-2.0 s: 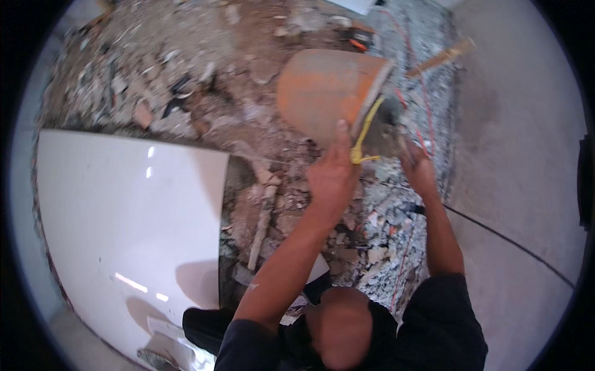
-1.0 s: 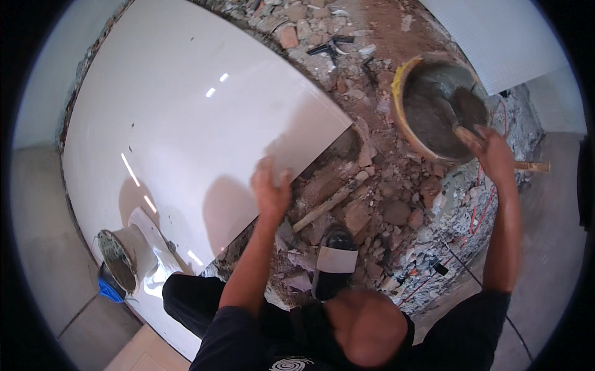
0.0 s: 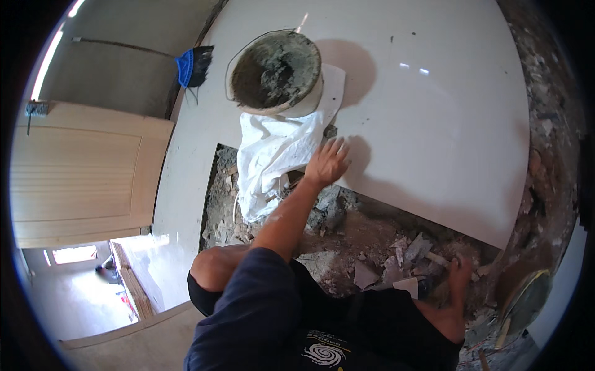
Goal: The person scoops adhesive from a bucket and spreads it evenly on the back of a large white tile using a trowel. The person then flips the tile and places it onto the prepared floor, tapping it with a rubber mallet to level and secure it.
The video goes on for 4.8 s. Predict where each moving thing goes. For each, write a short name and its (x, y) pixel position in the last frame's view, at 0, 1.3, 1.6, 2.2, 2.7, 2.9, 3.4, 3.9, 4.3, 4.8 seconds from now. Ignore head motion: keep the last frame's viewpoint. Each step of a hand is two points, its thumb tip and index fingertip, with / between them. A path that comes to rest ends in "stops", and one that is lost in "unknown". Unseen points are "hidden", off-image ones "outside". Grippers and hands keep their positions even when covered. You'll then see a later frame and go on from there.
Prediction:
large white tile: (446, 130) (444, 149) (446, 144) (450, 145) (446, 147) (450, 153) (440, 125) (256, 98) (208, 157) (226, 184)
left hand: (348, 163)/(346, 145) (339, 187)/(339, 191) (342, 184)/(340, 190) (369, 140)/(359, 151) (361, 124)/(356, 137) (348, 123)/(356, 139) (265, 55)/(286, 82) (146, 199)/(161, 186) (173, 267)/(186, 258) (186, 278)/(201, 276)
right hand: (455, 262)/(459, 256) (511, 232)/(507, 243) (512, 225)/(508, 239) (521, 230)/(518, 236) (528, 214)/(519, 223) (522, 230)/(511, 238) (544, 240)/(540, 235) (486, 63)/(481, 62) (263, 116)/(279, 127) (267, 149)/(284, 160)

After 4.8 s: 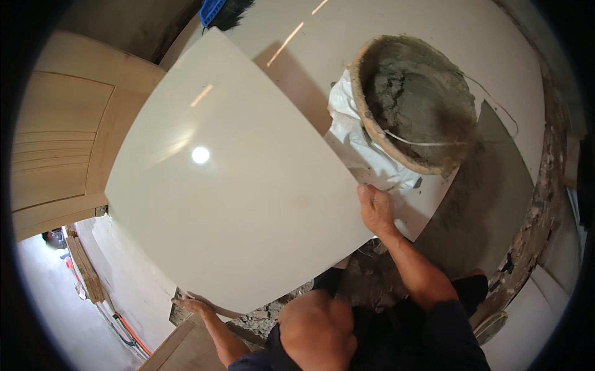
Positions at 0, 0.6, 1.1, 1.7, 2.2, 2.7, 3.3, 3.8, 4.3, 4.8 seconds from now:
wooden-handled trowel: (473, 343) (473, 343) (473, 343) (473, 343) (473, 343) (473, 343) (472, 338) (478, 349) (470, 358) (477, 272)
large white tile: (237, 185) (256, 175) (264, 179) (290, 176) (300, 183) stops
rubber mallet with wooden handle: (445, 296) (445, 296) (445, 296) (445, 296) (445, 296) (425, 299) (413, 299) stops
left hand: (173, 299)/(186, 289) (194, 257)/(184, 265) (244, 239)/(225, 228) (376, 311)/(386, 292) (374, 315)/(376, 295) (277, 133)/(261, 112) (340, 114)/(312, 66) (309, 43)/(295, 21) (288, 37)/(277, 22) (328, 39)/(318, 52)
right hand: (357, 187)/(361, 198) (365, 169)/(365, 177) (355, 167)/(364, 154) (377, 212)/(385, 205) (444, 311)/(451, 306) (413, 297)/(416, 292) (466, 344)/(466, 347) (461, 363)/(463, 362) (449, 366)/(451, 368) (460, 299)/(469, 296)

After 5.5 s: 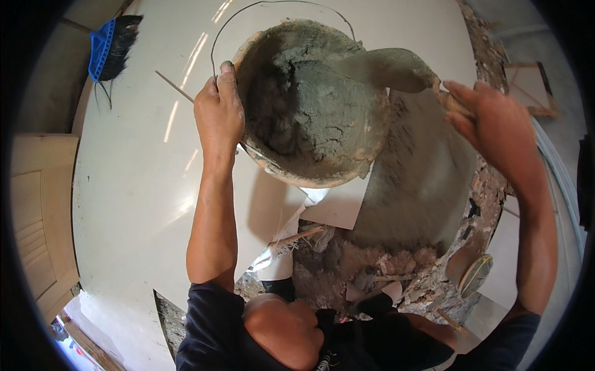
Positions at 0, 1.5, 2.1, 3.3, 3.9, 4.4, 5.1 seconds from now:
wooden-handled trowel: (404, 74) (439, 196) (435, 174) (400, 184) (416, 139) (389, 198) (379, 137)
left hand: (226, 66)/(233, 94) (262, 43)/(252, 58) (305, 272)/(313, 262) (327, 208)/(335, 187) (330, 206)/(337, 187) (330, 206)/(336, 188) (321, 216)/(323, 202)
right hand: (459, 116)/(462, 89) (448, 245)/(447, 226) (442, 204)/(446, 204) (415, 200)/(416, 213) (427, 151)/(427, 168) (405, 217)/(410, 226) (419, 154)/(416, 138)

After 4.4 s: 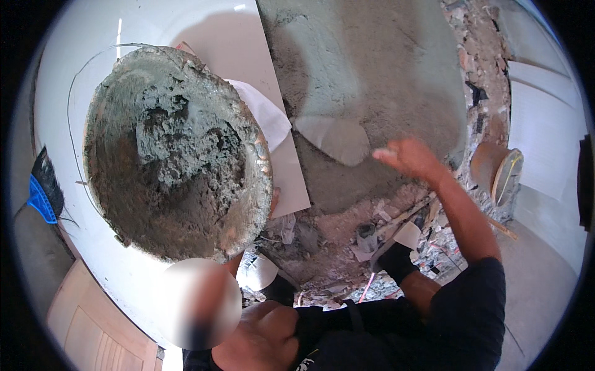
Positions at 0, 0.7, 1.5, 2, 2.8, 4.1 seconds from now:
wooden-handled trowel: (342, 141) (170, 154) (205, 203) (349, 132) (314, 18) (303, 16)
left hand: (271, 192)/(265, 168) (272, 203)/(265, 187) (276, 194)/(271, 183) (279, 195)/(271, 180) (297, 194)/(280, 153) (295, 194)/(280, 151)
right hand: (377, 155)/(394, 157) (225, 142)/(194, 121) (250, 227)/(291, 176) (399, 181)/(395, 175) (345, 34)/(363, 39) (329, 14)/(357, 28)

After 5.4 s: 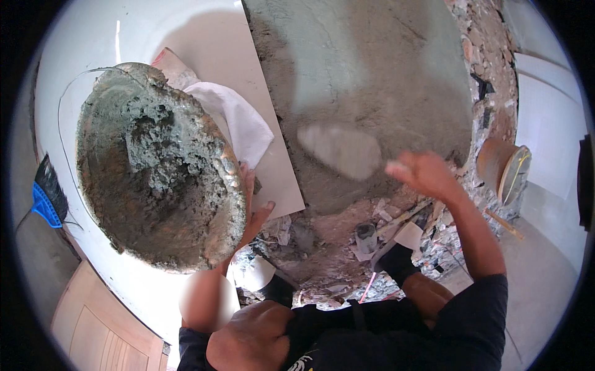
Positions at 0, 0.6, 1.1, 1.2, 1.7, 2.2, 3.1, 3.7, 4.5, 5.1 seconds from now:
wooden-handled trowel: (349, 153) (322, 118) (351, 128) (370, 129) (150, 147) (173, 198) (445, 83) (392, 31) (452, 120) (173, 172)
right hand: (388, 164)/(401, 161) (358, 147)/(367, 141) (381, 177)/(390, 161) (394, 169)/(403, 156) (260, 170)/(229, 125) (211, 216)/(217, 192) (467, 118)/(466, 105) (393, 33)/(385, 39) (481, 184)/(485, 172) (201, 171)/(207, 157)

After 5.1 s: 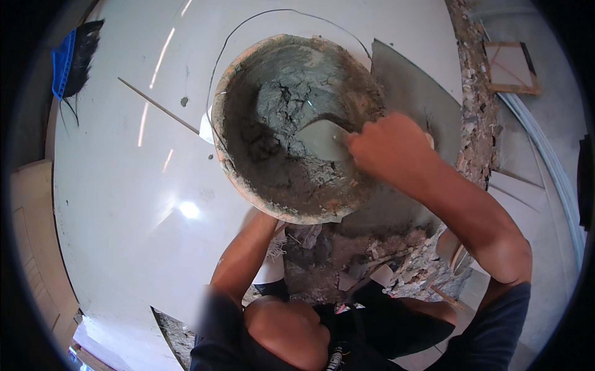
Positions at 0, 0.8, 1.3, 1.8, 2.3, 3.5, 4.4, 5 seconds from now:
wooden-handled trowel: (327, 141) (330, 173) (391, 217) (428, 238) (448, 169) (419, 99) (405, 88) (398, 83)
right hand: (369, 153)/(372, 149) (374, 185)/(375, 163) (419, 257)/(412, 240) (431, 262)/(428, 257) (452, 192)/(451, 187) (416, 106)/(410, 107) (410, 89)/(405, 92) (400, 100)/(397, 100)

